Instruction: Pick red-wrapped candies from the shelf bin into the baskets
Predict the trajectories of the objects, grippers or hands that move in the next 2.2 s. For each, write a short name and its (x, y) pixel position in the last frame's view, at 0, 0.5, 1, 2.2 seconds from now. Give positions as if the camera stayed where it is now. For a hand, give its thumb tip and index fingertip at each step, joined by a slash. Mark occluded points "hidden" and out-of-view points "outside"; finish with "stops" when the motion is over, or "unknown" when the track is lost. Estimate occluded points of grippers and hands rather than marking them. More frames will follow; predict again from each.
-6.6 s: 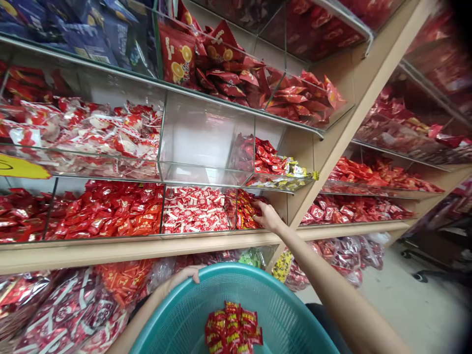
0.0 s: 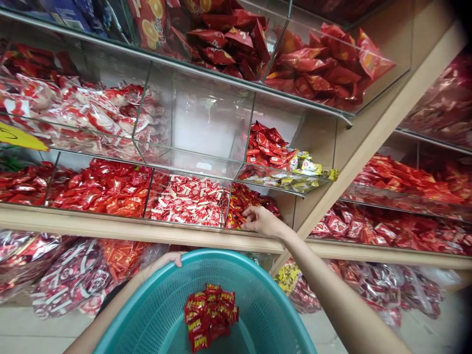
red-wrapped candy: (244, 219) (243, 218) (225, 279) hidden
right hand: (243, 226)/(244, 218) (241, 223)/(243, 215) (224, 295)/(219, 277) (199, 292)/(200, 275)

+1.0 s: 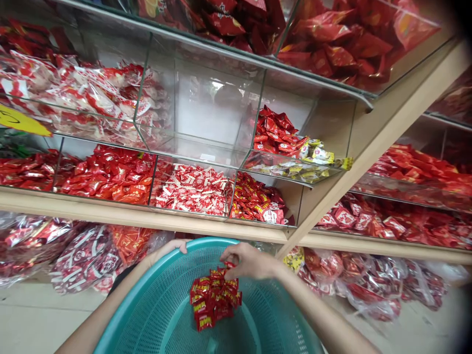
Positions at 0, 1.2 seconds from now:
right hand: (228, 280)/(223, 264) (203, 276)/(204, 261)

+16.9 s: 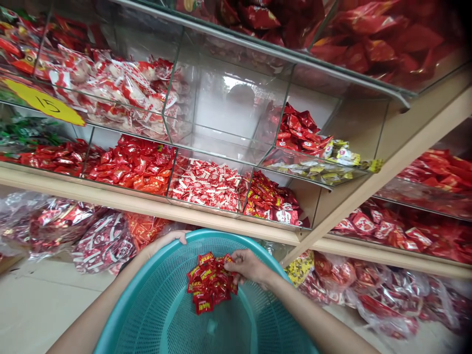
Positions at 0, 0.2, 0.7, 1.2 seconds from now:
teal plastic basket: (206, 305) (206, 304) (206, 301) (206, 294)
red-wrapped candy: (228, 261) (223, 262) (219, 253) (218, 255)
right hand: (223, 264)/(231, 265) (221, 269)/(227, 270) (219, 258)/(227, 264) (222, 252)/(229, 260)

